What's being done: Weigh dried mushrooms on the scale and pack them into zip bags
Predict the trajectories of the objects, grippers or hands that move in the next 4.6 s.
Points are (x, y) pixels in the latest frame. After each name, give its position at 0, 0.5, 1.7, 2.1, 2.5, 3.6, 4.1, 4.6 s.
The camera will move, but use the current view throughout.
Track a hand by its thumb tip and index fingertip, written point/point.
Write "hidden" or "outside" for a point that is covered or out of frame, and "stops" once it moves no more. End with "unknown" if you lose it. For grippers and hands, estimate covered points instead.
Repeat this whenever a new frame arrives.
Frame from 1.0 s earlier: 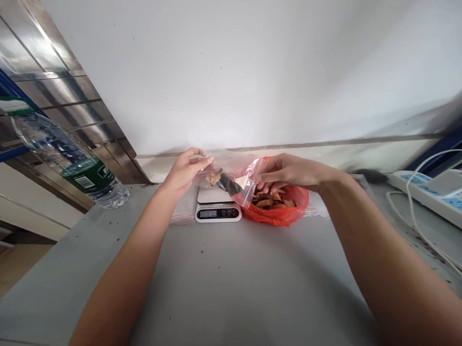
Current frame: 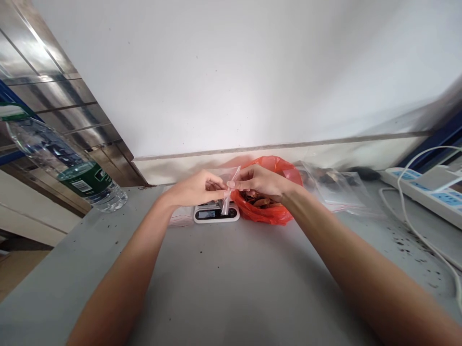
clear zip bag: (220, 189) (221, 188) (242, 162) (256, 164) (278, 151) (210, 166) (166, 204) (168, 206)
left hand: (233, 194)/(225, 205) (220, 195)/(215, 206) (223, 153)/(218, 159) (249, 143)/(246, 146) (272, 133)/(275, 137) (186, 163)/(177, 174) (168, 191)/(157, 203) (171, 195)/(161, 193)
right hand: (221, 191)/(240, 192) (222, 194)/(245, 194) (268, 175)/(250, 147) (292, 182)/(317, 186) (286, 178)/(278, 160) (229, 158)/(240, 166) (167, 227)/(172, 229) (177, 221)/(183, 227)

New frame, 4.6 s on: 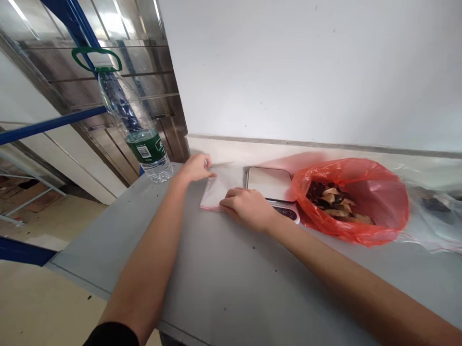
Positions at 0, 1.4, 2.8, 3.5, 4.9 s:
clear zip bag: (221, 187) (235, 187) hidden hidden hidden
clear zip bag: hidden (447, 214) (328, 169) (287, 180) (307, 150)
left hand: (217, 177)/(209, 171) (376, 224)/(366, 211) (321, 139)/(300, 152) (278, 163)/(266, 156) (278, 130)/(273, 126)
right hand: (224, 204)/(226, 212) (416, 186)/(408, 174) (375, 124)/(361, 169) (313, 186)/(341, 191) (329, 171)/(319, 153)

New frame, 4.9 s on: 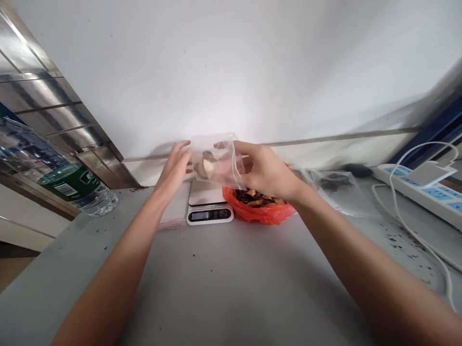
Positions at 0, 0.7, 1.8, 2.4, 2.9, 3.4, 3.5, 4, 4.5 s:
clear zip bag: (215, 161) (229, 166) (268, 157) (219, 177) (156, 186) (169, 203) (168, 203) (161, 204) (161, 204)
left hand: (193, 148)/(193, 144) (214, 158)/(213, 158) (263, 142)/(264, 139) (192, 142)/(187, 168) (139, 188)/(145, 201) (156, 212)/(157, 206) (155, 208)/(155, 207) (222, 186)/(228, 196) (266, 200)/(270, 208)
right hand: (221, 178)/(215, 164) (242, 173)/(231, 166) (281, 167)/(291, 170) (232, 182)/(239, 174) (160, 184)/(161, 189) (157, 233)/(161, 231) (163, 232)/(160, 231) (260, 171)/(259, 172) (308, 195)/(300, 169)

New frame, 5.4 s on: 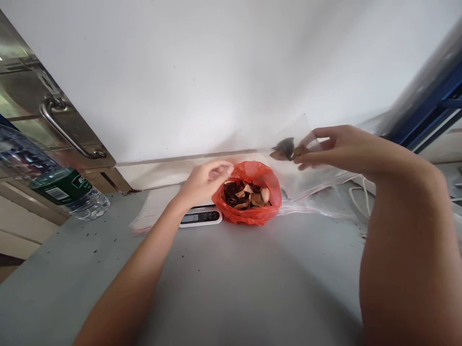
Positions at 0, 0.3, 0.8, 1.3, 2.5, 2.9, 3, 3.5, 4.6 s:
clear zip bag: (303, 156) (253, 195) (219, 185) (213, 192) (211, 178) (216, 180) (215, 172) (233, 169) (247, 162)
left hand: (233, 169)/(235, 172) (237, 173)/(234, 177) (206, 172)/(195, 166) (232, 197)/(221, 205) (201, 177)/(199, 188) (206, 166)/(210, 174) (197, 158)/(200, 156) (218, 152)/(221, 157) (225, 145)/(222, 141)
right hand: (291, 160)/(292, 158) (243, 195)/(254, 183) (232, 192)/(249, 194) (216, 193)/(236, 191) (230, 184)/(235, 181) (222, 194)/(213, 177) (225, 191)/(217, 153) unknown

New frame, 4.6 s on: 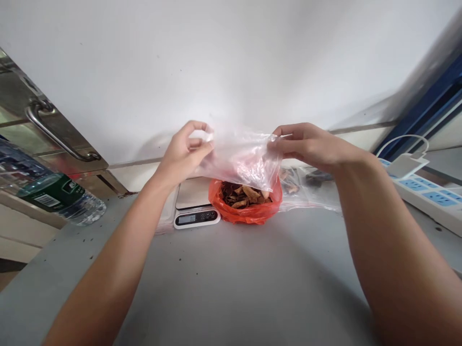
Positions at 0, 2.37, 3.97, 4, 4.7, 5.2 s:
clear zip bag: (242, 159) (153, 214) (153, 214) (153, 214) hidden hidden
clear zip bag: (318, 187) hidden (315, 169) (308, 173) (222, 188) (210, 201)
left hand: (219, 141)/(215, 137) (173, 190)/(179, 196) (257, 173)/(259, 183) (253, 168)/(258, 178) (205, 170)/(204, 171) (213, 186)/(202, 189)
right hand: (260, 152)/(271, 157) (218, 193)/(235, 204) (305, 161)/(308, 146) (298, 167)/(299, 150) (237, 186)/(251, 191) (222, 200)/(243, 197)

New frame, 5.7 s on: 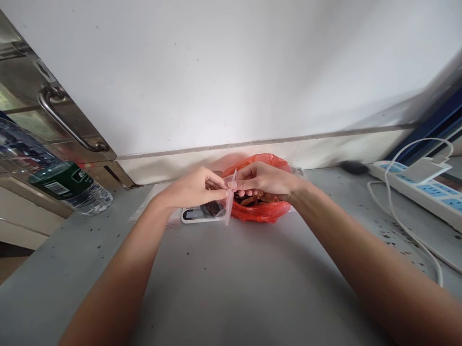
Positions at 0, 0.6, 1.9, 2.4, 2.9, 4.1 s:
clear zip bag: (215, 202) (216, 192) (251, 160) (263, 138) (206, 167) (162, 207)
left hand: (232, 194)/(224, 207) (211, 179)/(215, 189) (247, 136)/(246, 145) (252, 113)/(252, 117) (171, 170)/(170, 179) (171, 202)/(178, 194)
right hand: (221, 196)/(242, 196) (237, 176)/(235, 182) (289, 179)/(288, 185) (276, 176)/(275, 179) (230, 159)/(232, 154) (167, 239)/(161, 238)

